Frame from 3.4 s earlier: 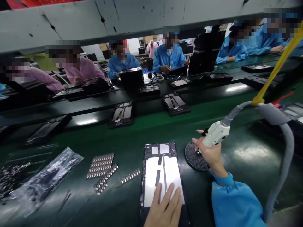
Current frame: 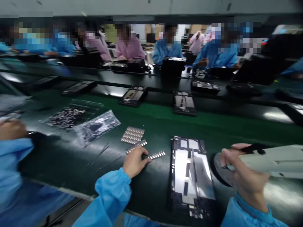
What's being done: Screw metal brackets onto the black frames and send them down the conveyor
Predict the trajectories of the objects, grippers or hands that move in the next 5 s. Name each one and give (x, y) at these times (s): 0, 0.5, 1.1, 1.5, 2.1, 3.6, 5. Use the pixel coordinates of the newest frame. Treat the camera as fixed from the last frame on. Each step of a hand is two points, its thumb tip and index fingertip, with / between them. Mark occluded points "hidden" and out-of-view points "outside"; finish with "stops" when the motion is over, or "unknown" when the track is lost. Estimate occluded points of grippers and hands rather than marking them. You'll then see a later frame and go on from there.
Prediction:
white electric screwdriver: (275, 162) (267, 157) (261, 155) (260, 157) (199, 135) (220, 152) (236, 150)
black frame with silver panels: (191, 177) (191, 177) (191, 177) (191, 177) (191, 177) hidden (161, 101)
left hand: (151, 159)/(149, 156) (152, 158)/(149, 161) (163, 164)/(163, 164) (173, 167)/(176, 168) (160, 149)/(162, 148) unknown
right hand: (230, 150)/(242, 149) (231, 148)/(238, 145) (231, 147)/(236, 144) (214, 146)/(222, 139) (175, 139)/(180, 132) (195, 152)/(197, 160) (216, 148)/(217, 144)

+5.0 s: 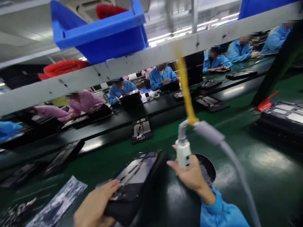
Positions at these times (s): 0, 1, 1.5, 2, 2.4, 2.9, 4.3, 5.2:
white electric screwdriver: (183, 153) (202, 144) (211, 151) (179, 154) (153, 157) (147, 160) hidden (148, 161)
black frame with silver panels: hidden (171, 194) (175, 198) (175, 198) (172, 195) (174, 197) (174, 197) (177, 196)
right hand: (168, 162)/(170, 156) (186, 150)/(190, 145) (186, 151)/(193, 154) unknown

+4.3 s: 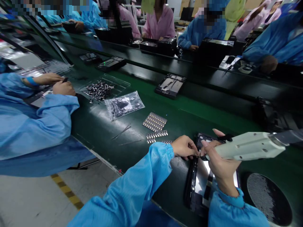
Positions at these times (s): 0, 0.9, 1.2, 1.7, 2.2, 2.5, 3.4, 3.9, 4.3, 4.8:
white electric screwdriver: hidden (239, 145) (236, 147) (242, 152) outside outside outside outside outside (261, 156)
black frame with silver panels: (208, 178) (211, 179) (210, 179) (207, 177) (207, 177) (207, 177) (207, 177) (211, 180) (221, 188) (219, 187)
short strip of metal brackets: (166, 143) (166, 143) (166, 143) (169, 143) (173, 153) (174, 152) hidden hidden hidden hidden
left hand: (199, 155)/(198, 156) (199, 156)/(196, 149) (196, 152)/(194, 147) (161, 146)/(162, 143) (169, 153)/(166, 151) (169, 151)/(165, 154) (187, 153)/(185, 152) (187, 147)/(186, 147) (193, 154)/(195, 154) (188, 144)/(191, 141)

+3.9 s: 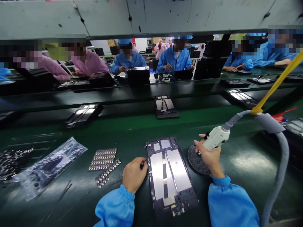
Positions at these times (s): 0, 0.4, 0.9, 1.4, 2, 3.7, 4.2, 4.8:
white electric screwdriver: (216, 138) (216, 138) (175, 138) (164, 138) (162, 141) hidden (163, 152) (228, 138)
black frame with silver panels: (169, 177) (174, 179) (166, 181) (169, 175) (170, 173) (158, 110) stops
black frame with silver panels: (165, 106) (165, 106) (165, 106) (165, 106) (165, 106) (137, 108) (134, 113) (159, 175)
left hand: (144, 162)/(145, 163) (152, 164)/(155, 163) (139, 161)/(142, 155) (174, 200)/(177, 195) (177, 202)/(178, 199) (132, 122)/(138, 115) (121, 118)/(124, 113) (163, 205)/(169, 194)
right hand: (195, 139)/(199, 136) (186, 139)/(193, 132) (157, 145)/(161, 137) (145, 147)/(150, 138) (143, 150)/(149, 145) unknown

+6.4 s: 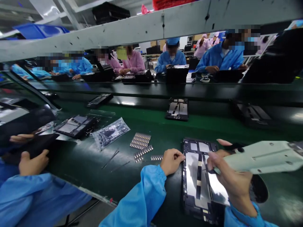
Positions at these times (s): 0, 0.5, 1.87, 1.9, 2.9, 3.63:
white electric screwdriver: (265, 158) (200, 138) (290, 165) (287, 163) (246, 145) (199, 136)
black frame with silver panels: (204, 180) (201, 180) (206, 179) (206, 179) (202, 180) (158, 106)
short strip of metal brackets: (157, 158) hidden (162, 162) stops
left hand: (184, 157)/(184, 159) (185, 158)/(184, 153) (158, 162)/(155, 163) (158, 162)/(155, 163) (182, 173)/(186, 173) (181, 169)/(186, 167)
right hand: (210, 152)/(219, 140) (179, 142)/(184, 135) (243, 154)/(252, 154) (242, 153)/(250, 153) (203, 144)/(210, 138) (180, 139)/(183, 134)

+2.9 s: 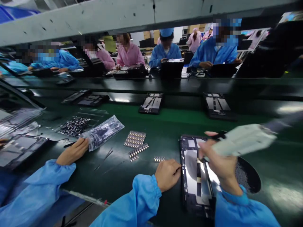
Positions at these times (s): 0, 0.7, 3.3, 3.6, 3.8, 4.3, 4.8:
white electric screwdriver: (244, 141) (196, 132) hidden (234, 153) (251, 158) (298, 165) (278, 161)
black frame with silver panels: (199, 175) (153, 102) stops
black frame with silver panels: (219, 105) (219, 105) (194, 101) (196, 114) (198, 141) (189, 175) (203, 177)
left hand: (179, 169)/(183, 170) (178, 166)/(183, 164) (181, 114)/(187, 106) (182, 126)/(188, 118) (176, 154)/(191, 143) (183, 203)/(188, 205) (188, 195)/(202, 194)
right hand: (200, 141)/(207, 134) (176, 137)/(180, 131) unknown

